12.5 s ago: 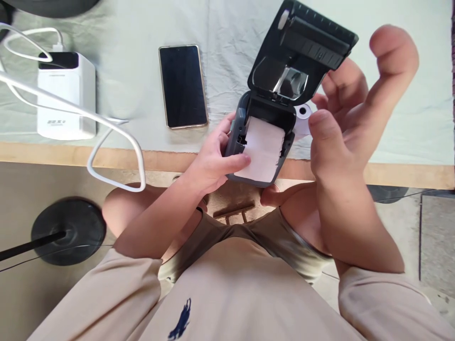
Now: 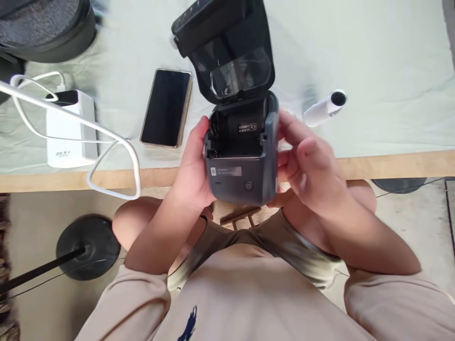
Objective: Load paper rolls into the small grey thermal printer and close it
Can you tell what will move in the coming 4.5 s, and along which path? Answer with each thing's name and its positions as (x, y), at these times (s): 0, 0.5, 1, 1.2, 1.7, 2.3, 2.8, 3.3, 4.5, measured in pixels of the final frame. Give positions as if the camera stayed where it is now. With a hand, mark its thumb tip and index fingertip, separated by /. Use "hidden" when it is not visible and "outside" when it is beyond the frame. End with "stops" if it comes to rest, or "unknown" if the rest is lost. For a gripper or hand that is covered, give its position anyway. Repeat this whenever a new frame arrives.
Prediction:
small grey thermal printer: (242, 152) (224, 135) (225, 135) (216, 132) (209, 134) (226, 132) (223, 124) (209, 119) (213, 130)
paper roll with narrow core: (278, 123) (277, 121) (257, 106) (248, 100) (285, 110) (299, 118) (297, 111) (290, 109) (302, 119)
left hand: (212, 103)/(243, 122) (190, 101)/(222, 109) (186, 105)/(225, 112) (171, 110)/(211, 111) (173, 105)/(205, 111) (201, 107)/(227, 117) (189, 106)/(226, 97) (180, 106)/(212, 94) (176, 121)/(197, 104)
right hand: (297, 131)/(257, 117) (266, 132)/(270, 107) (260, 125)/(280, 90) (237, 111)/(257, 81) (269, 119)/(284, 90) (289, 127)/(306, 97) (289, 117)/(309, 98) (282, 121)/(302, 100) (283, 130)/(300, 97)

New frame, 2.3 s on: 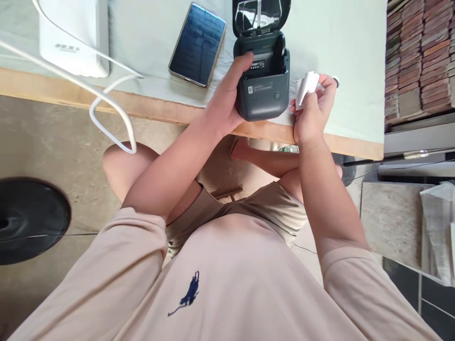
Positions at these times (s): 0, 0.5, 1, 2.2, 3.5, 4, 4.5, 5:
small grey thermal printer: (262, 76) (255, 73) (237, 70) (234, 85) (264, 82) (268, 86) (263, 82) (264, 84)
paper roll with narrow core: (307, 89) (302, 88) (298, 85) (309, 90) (317, 82) (335, 83) (343, 76) (314, 78)
left hand: (250, 44)/(269, 60) (232, 44)/(270, 44) (225, 40)/(242, 49) (213, 58)/(225, 55) (260, 61)/(262, 72) (269, 66)/(272, 72) (261, 66)/(260, 71) (265, 68)/(262, 71)
right hand: (305, 87)/(311, 78) (296, 91)/(312, 80) (288, 95)/(308, 79) (296, 94)/(310, 73) (307, 86)/(319, 83) (333, 79)/(327, 82) (342, 81)/(339, 83) (317, 74)/(308, 78)

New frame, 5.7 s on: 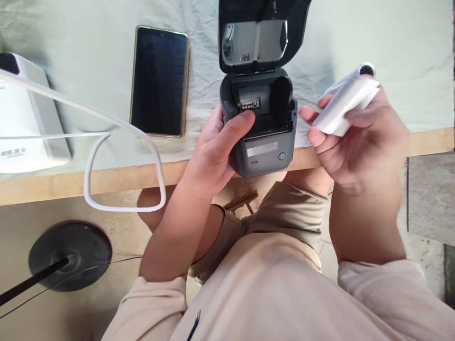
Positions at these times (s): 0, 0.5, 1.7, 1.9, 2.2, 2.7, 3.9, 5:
small grey thermal printer: (259, 123) (259, 125) (256, 130) (254, 126) (252, 125) (260, 125) (264, 131) (261, 131)
paper roll with narrow core: (345, 104) hidden (270, 104) (256, 112) (254, 116) (266, 125) (268, 158) (266, 123)
left hand: (258, 101)/(256, 99) (253, 105)/(257, 99) (257, 98)/(256, 100) (260, 95)/(257, 98) (264, 107)/(253, 101) (273, 147)/(248, 107) (234, 97)/(238, 76) (245, 101)/(236, 76)

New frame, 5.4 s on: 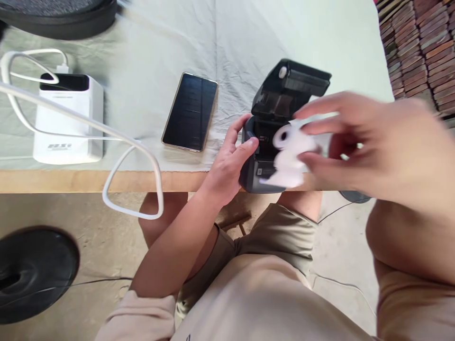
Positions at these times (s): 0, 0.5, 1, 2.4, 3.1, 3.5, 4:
paper roll with wide black core: (336, 129) (336, 129) (327, 130) (267, 152) (267, 176) (269, 170) (269, 143)
paper roll with narrow core: (293, 144) (325, 139) (308, 139) stops
left hand: (260, 129)/(250, 117) (253, 125)/(246, 115) (259, 124)/(246, 114) (276, 157)/(241, 113) (265, 135)/(255, 121) (238, 122)/(249, 114) (254, 124)/(256, 117)
right hand: (291, 163)/(283, 127) (294, 148)/(307, 133) (312, 135)/(325, 118) unknown

